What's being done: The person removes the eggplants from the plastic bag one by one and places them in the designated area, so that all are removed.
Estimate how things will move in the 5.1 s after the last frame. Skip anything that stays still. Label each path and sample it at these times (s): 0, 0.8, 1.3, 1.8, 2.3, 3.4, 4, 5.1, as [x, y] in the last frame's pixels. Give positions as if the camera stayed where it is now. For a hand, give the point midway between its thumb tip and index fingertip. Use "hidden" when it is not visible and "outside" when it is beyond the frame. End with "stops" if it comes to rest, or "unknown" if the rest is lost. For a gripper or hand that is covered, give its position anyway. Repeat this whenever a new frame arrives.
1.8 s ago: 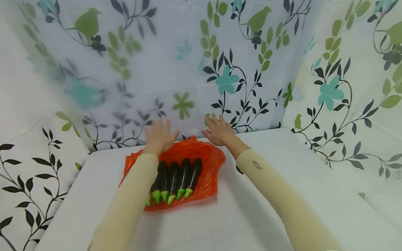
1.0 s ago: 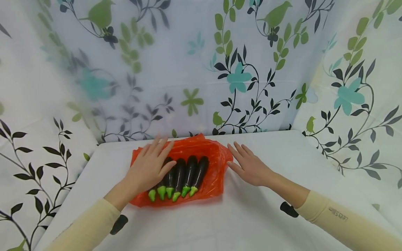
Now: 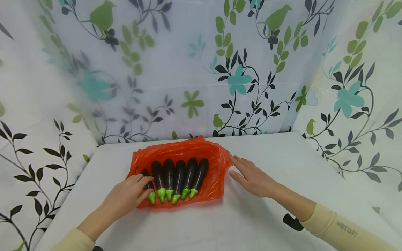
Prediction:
left hand: [150, 186] [134, 194] [131, 190] stops
right hand: [226, 164] [224, 162] [219, 162] [205, 162] [196, 161] [198, 170] [195, 172] [199, 168]

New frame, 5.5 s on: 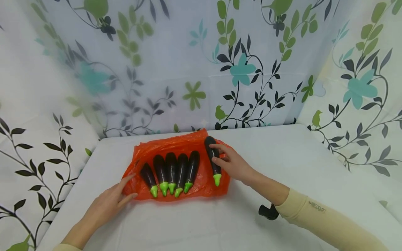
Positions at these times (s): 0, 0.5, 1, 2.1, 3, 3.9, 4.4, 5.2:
dark purple eggplant: [214, 159] [234, 140] [246, 139] [245, 145] [243, 149] stops
right hand: [208, 153] [230, 134] [241, 133] [241, 141] [238, 145] [239, 142] [240, 135] [213, 144]

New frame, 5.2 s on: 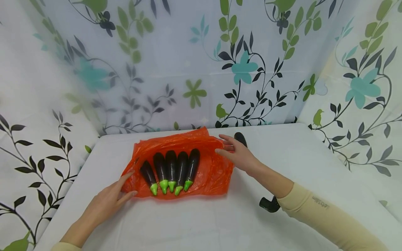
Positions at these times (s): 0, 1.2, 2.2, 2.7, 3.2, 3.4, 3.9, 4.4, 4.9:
dark purple eggplant: [193, 168] [193, 168] [192, 168] [194, 169] [197, 168] [199, 166] [207, 165] [217, 157] [233, 145]
right hand: [214, 143] [191, 164] [187, 171] [187, 170] [190, 167] [192, 166] [202, 168] [213, 158] [229, 145]

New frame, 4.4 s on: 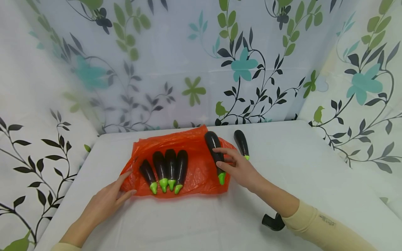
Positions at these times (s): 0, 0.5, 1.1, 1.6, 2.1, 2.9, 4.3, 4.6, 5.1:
dark purple eggplant: [216, 155] [232, 144] [246, 142] [254, 143] [255, 144] [251, 146] stops
right hand: [212, 156] [228, 143] [242, 140] [248, 141] [250, 141] [246, 143] [240, 138] [229, 139] [207, 146]

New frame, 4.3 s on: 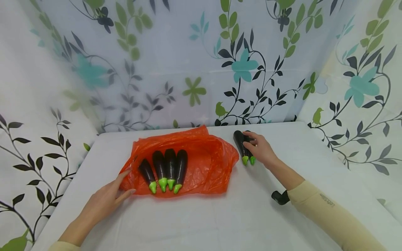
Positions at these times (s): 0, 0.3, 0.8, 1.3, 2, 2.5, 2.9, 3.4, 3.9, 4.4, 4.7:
dark purple eggplant: [181, 169] [181, 169] [181, 169] [181, 169] [181, 169] [181, 169] [180, 170] [180, 170] [184, 168] [188, 167] [193, 167]
right hand: [240, 138] [229, 139] [207, 146] [192, 153] [179, 163] [177, 167] [176, 170] [176, 171] [177, 168] [182, 163] [187, 164]

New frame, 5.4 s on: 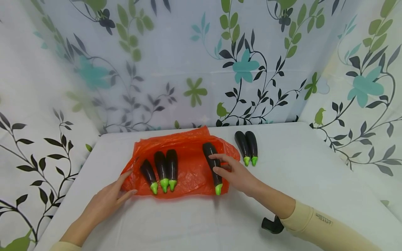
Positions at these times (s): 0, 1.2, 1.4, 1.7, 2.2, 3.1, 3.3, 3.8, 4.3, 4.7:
dark purple eggplant: [214, 166] [257, 136] [261, 137] [264, 138] [264, 144] [261, 146] stops
right hand: [209, 163] [253, 130] [256, 132] [258, 134] [258, 140] [255, 142] [255, 142] [255, 142] [256, 141] [257, 139]

